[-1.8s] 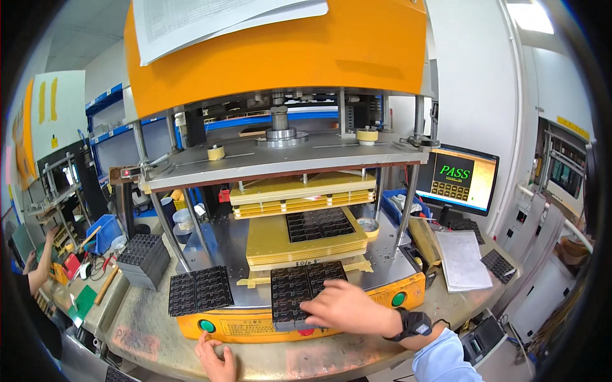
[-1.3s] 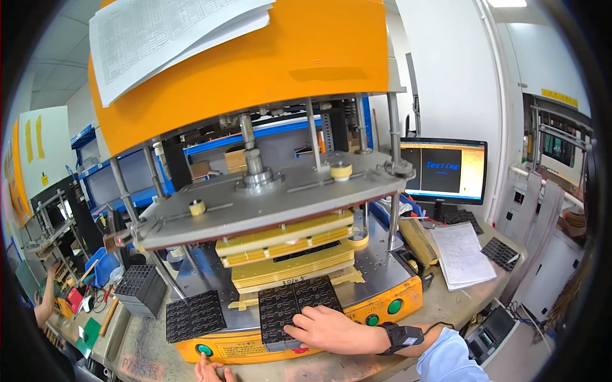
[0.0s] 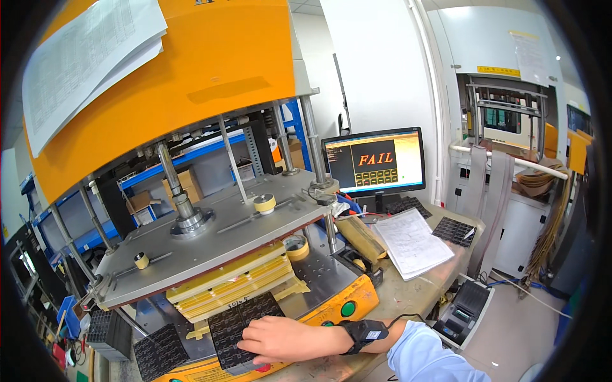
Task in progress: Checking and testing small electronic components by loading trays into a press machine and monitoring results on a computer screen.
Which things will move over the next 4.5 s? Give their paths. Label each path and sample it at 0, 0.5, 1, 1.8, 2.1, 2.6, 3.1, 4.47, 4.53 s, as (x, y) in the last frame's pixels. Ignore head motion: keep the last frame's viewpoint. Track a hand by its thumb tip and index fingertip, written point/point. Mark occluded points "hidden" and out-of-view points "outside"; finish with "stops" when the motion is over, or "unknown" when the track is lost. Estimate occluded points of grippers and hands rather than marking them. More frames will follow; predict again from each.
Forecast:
black component tray: (234, 268) (234, 268) (234, 268) hidden hidden hidden hidden (241, 256) (241, 256)
right hand: (257, 359)/(250, 347) (268, 295)/(260, 255) (263, 361)/(258, 348) (261, 360)/(263, 349) (254, 361)/(252, 348) (255, 361)/(253, 348) (247, 338)/(251, 331) (214, 298)/(218, 263) (211, 293)/(217, 256)

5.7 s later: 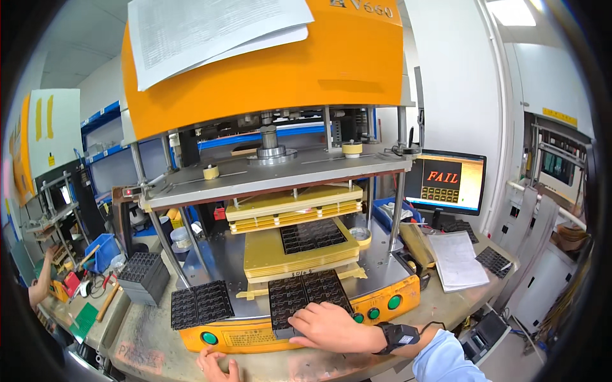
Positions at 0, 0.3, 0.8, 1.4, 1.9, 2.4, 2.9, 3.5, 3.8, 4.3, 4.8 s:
black component tray: (313, 235) (313, 235) (313, 235) (313, 235) (313, 235) (312, 235) (304, 234) (202, 302) stops
black component tray: (309, 298) (309, 298) (309, 298) (309, 298) (309, 298) (309, 298) (308, 297) (297, 243) (283, 237) stops
left hand: (231, 358)/(225, 360) (237, 362)/(227, 357) (225, 359)/(216, 357) (216, 359)/(219, 361) (233, 337)/(224, 328) (299, 254)/(285, 233) (274, 253)/(283, 237) (230, 358)/(227, 351) (253, 365)/(250, 364) stops
right hand: (294, 339)/(295, 320) (293, 343)/(293, 324) (287, 341)/(293, 328) (290, 342)/(295, 331) (298, 338)/(299, 324) (319, 328)/(306, 308) (326, 309)/(315, 295) (313, 259)/(309, 247) (297, 250)/(291, 238) unknown

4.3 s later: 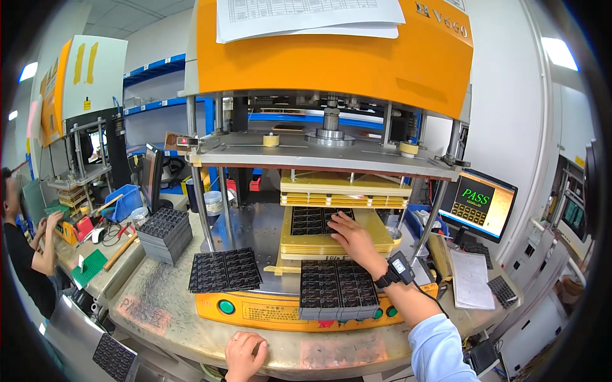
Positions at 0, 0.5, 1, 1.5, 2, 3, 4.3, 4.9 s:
left hand: (264, 343)/(262, 342) (264, 343)/(262, 342) (261, 343)/(260, 342) (261, 342)/(259, 343) (260, 342)/(259, 343) (247, 333)/(235, 323) (220, 329)/(217, 330) (229, 334)/(228, 335)

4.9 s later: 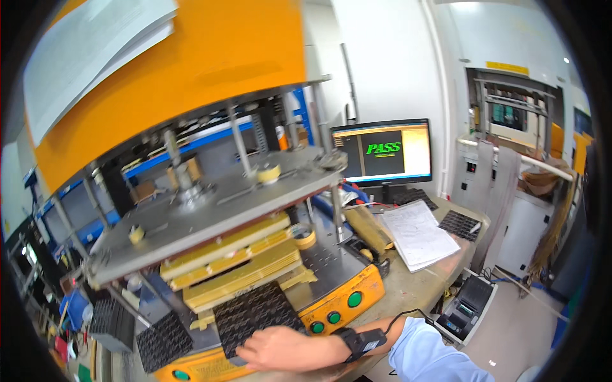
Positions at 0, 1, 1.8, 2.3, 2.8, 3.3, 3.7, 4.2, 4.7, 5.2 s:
black component tray: hidden (211, 254) (245, 247) (246, 246) (245, 252) stops
left hand: outside outside outside outside outside outside outside outside outside (226, 287)/(213, 272)
right hand: (251, 365)/(249, 351) (236, 255)/(232, 248) (270, 252)/(265, 244) (269, 251)/(265, 243) (259, 337)/(250, 322) (263, 359)/(252, 341) (253, 360)/(246, 343) (255, 359)/(246, 341) (257, 352)/(251, 345) (281, 344)/(260, 326)

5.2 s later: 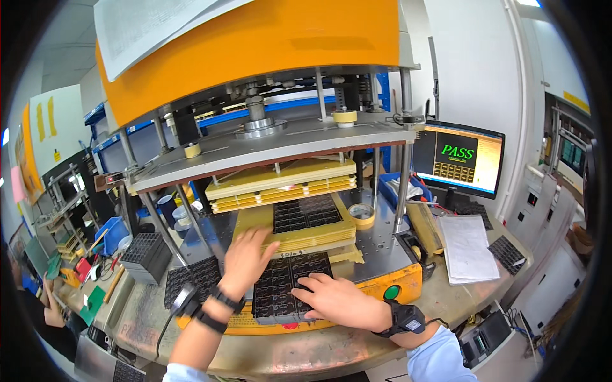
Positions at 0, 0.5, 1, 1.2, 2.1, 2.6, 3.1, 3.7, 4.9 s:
black component tray: (307, 213) (304, 203) (193, 267) (196, 283) stops
black component tray: (293, 284) (291, 285) (291, 261) (285, 231) (276, 215) (273, 218) (266, 220) hidden hidden
left hand: (276, 247)/(268, 229) (284, 221)/(287, 206) (180, 297)/(181, 282) (207, 332)/(206, 323) (230, 346)/(230, 346) (228, 346)/(228, 347) (225, 341)/(223, 345) (223, 341)/(213, 336) (207, 343)/(211, 340)
right hand: (308, 317)/(295, 292) (308, 308)/(297, 290) (320, 277)/(308, 260) (306, 249)/(299, 233) (291, 230)/(287, 215) (289, 231)/(287, 219) (277, 319)/(271, 296) (275, 328)/(272, 309) (272, 326)/(271, 315)

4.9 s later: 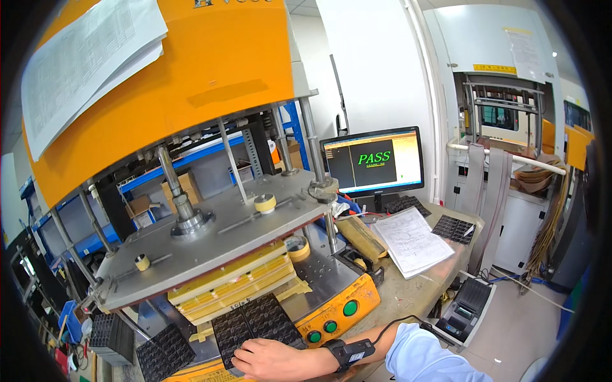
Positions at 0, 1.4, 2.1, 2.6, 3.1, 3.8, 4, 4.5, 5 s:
right hand: (250, 373)/(244, 364) (267, 262)/(263, 252) (265, 264)/(261, 254) (263, 264)/(260, 255) (264, 371)/(240, 348) (255, 359)/(231, 349) (255, 360)/(231, 349) (256, 360)/(231, 348) (263, 308)/(259, 292)

